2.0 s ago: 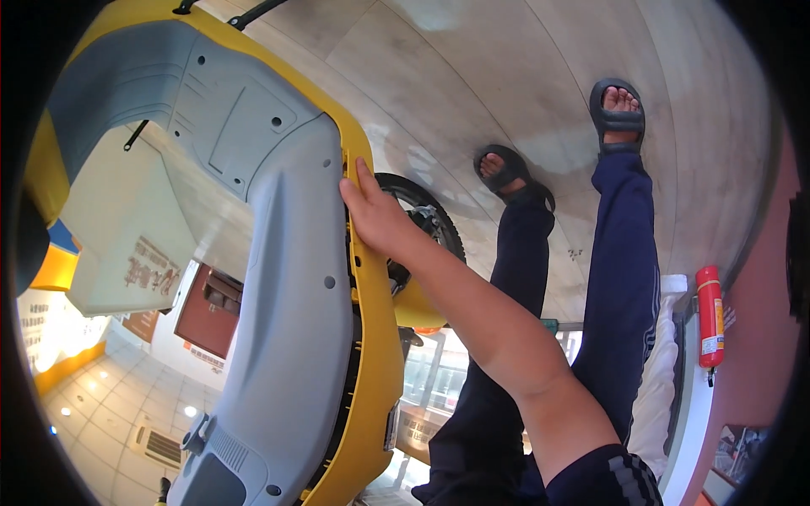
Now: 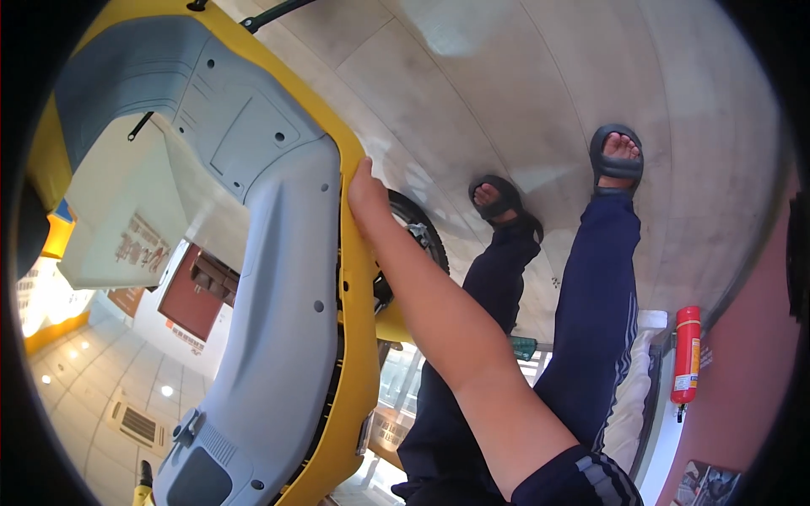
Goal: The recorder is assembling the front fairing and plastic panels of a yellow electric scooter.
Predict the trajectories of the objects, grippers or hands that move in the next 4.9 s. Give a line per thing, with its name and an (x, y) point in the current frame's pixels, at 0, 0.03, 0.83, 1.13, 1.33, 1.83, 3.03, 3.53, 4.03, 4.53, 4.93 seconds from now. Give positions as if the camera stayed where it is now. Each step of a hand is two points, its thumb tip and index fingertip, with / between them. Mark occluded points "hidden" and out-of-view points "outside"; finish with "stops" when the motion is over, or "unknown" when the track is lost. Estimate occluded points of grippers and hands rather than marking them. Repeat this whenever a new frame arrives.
yellow front fairing panel: (354, 392) (355, 390) (350, 388) (343, 399) (339, 399) (339, 397) (238, 456) stops
left hand: outside outside outside outside outside outside outside outside (451, 436)/(458, 429) (478, 441)/(484, 427) (509, 440)/(516, 429)
right hand: (364, 158)/(361, 187) (364, 157)/(361, 185) (368, 186)/(358, 218) (373, 231)/(365, 249) (374, 266)/(362, 284) (366, 269)/(359, 286) (453, 331)/(461, 324) (734, 387)/(731, 372) unknown

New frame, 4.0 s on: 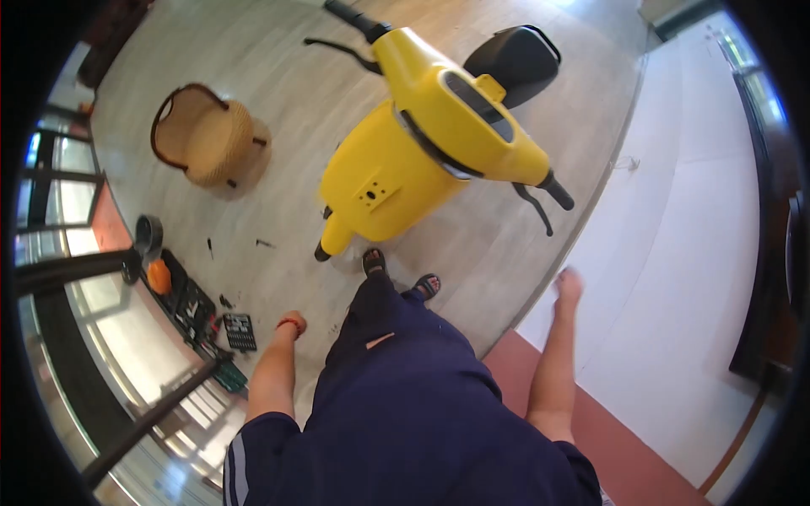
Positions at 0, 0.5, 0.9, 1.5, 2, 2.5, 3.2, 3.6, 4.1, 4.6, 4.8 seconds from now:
left hand: (299, 321)/(299, 323) (324, 332)/(326, 329) (330, 352)/(333, 351) (402, 387)/(404, 386) (362, 374)/(363, 370) (374, 397)/(377, 396) (357, 387)/(360, 385) (376, 396)/(379, 393) (376, 396)/(379, 393) (362, 393)/(364, 389) (358, 390)/(361, 386)
right hand: (565, 271)/(562, 272) (568, 175)/(570, 174) (572, 167)/(572, 168) (545, 277)/(542, 275) (514, 270)/(512, 267) (488, 287)/(488, 285) (499, 290)/(494, 284) (504, 291)/(502, 287) (481, 292)/(482, 290) (495, 309)/(495, 310) (493, 313)/(492, 314)

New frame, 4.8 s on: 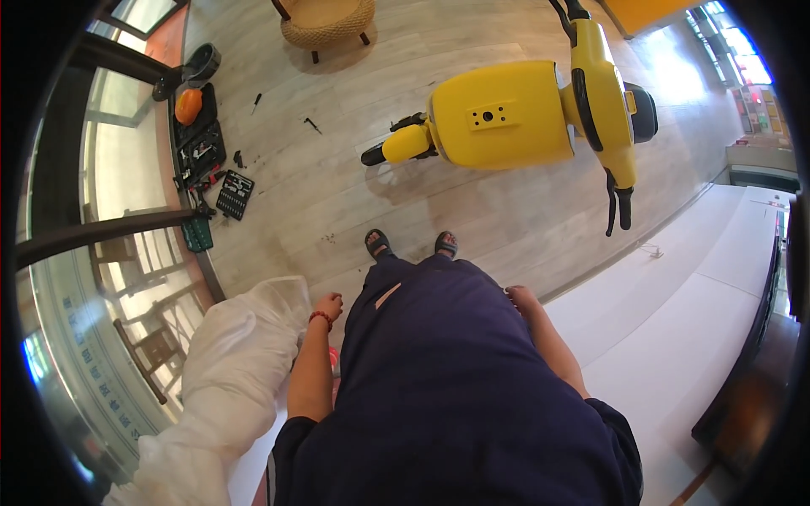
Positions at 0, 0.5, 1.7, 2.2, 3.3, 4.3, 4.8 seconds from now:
left hand: (337, 297)/(341, 296) (343, 300)/(346, 299) (337, 303)/(340, 302) (335, 299)/(337, 299) (342, 295)/(344, 295) (352, 305)/(355, 304) (360, 313)/(361, 312)
right hand: (508, 288)/(504, 290) (513, 297)/(511, 294) (503, 276)/(501, 275) (501, 285)/(499, 284) (509, 286)/(506, 286) (519, 273)/(516, 271) (521, 267)/(521, 267)

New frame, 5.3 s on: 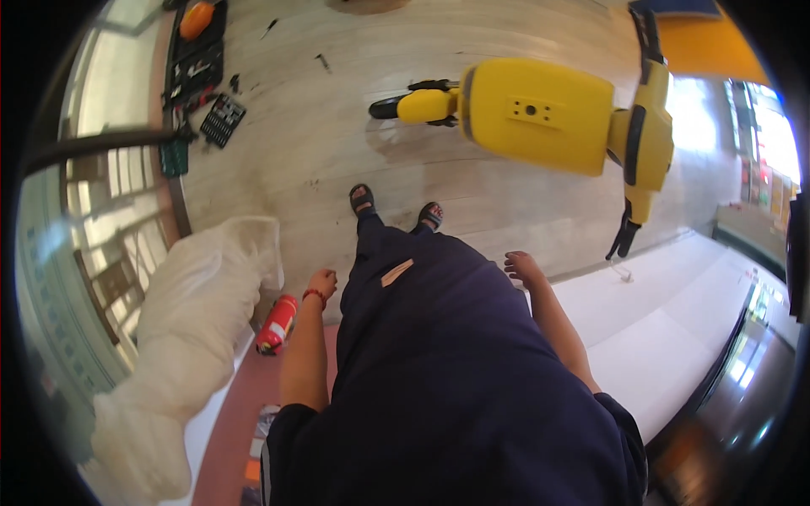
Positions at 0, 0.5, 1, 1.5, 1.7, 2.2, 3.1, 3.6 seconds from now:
left hand: (333, 274)/(335, 273) (319, 252)/(323, 251) (326, 254)/(328, 253) (286, 279)/(290, 277) (274, 281)/(277, 280) (263, 262)/(267, 264) (180, 193)/(185, 196) (166, 153)/(171, 154)
right hand: (509, 256)/(505, 256) (499, 271)/(495, 272) (500, 281)/(497, 280) (466, 231)/(464, 234) (444, 217)/(442, 218) (419, 160)/(421, 166) (386, 144)/(386, 151) (315, 157)/(316, 163)

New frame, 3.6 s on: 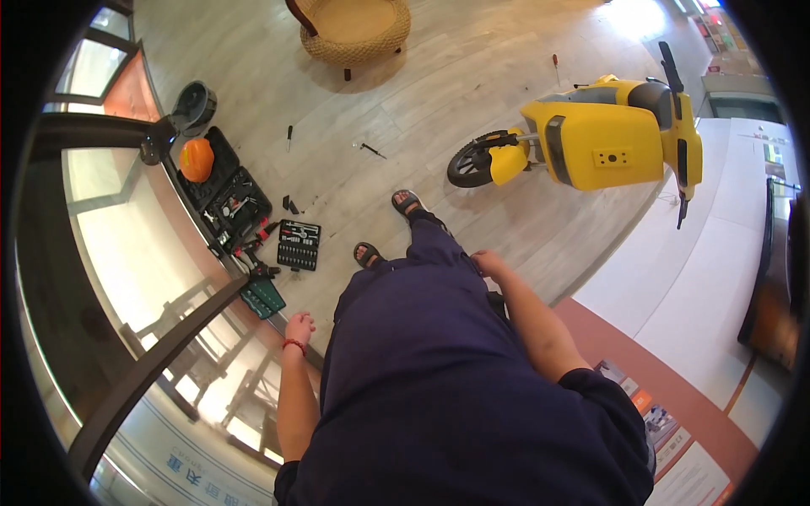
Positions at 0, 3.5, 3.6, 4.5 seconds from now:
right hand: (472, 256)/(470, 260) (464, 282)/(462, 283) (467, 284)/(466, 283) (482, 268)/(483, 269)

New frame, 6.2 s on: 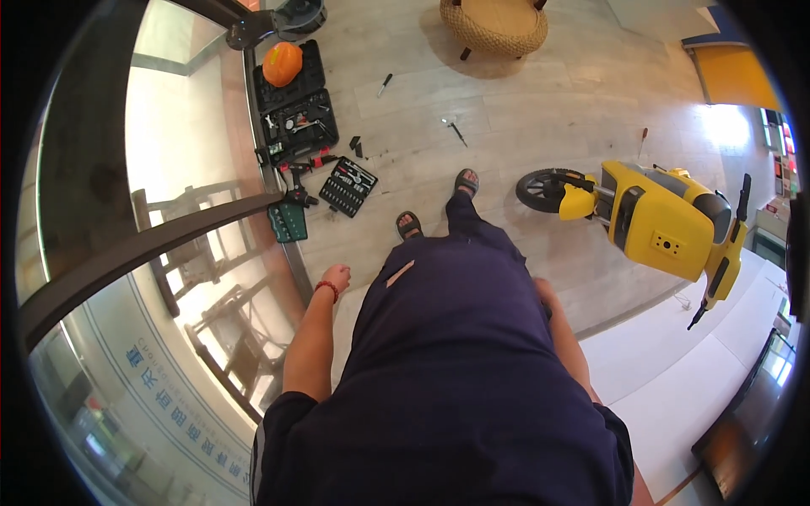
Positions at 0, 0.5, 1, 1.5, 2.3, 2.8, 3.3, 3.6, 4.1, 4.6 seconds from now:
left hand: (347, 270)/(351, 270) (374, 232)/(373, 233) (391, 174)/(390, 172) (368, 143)/(367, 146) (445, 163)/(442, 162) (471, 183)/(466, 178) (479, 197)/(474, 192) (490, 195)/(484, 192) (546, 186)/(538, 183) (695, 232)/(701, 225)
right hand: (525, 288)/(528, 284) (543, 254)/(539, 257) (522, 266)/(519, 270) (462, 296)/(458, 298) (425, 333)/(419, 329) (399, 335)/(394, 331) (406, 342)/(402, 339) (408, 337)/(404, 335) (506, 346)/(500, 339) (618, 349)/(613, 346)

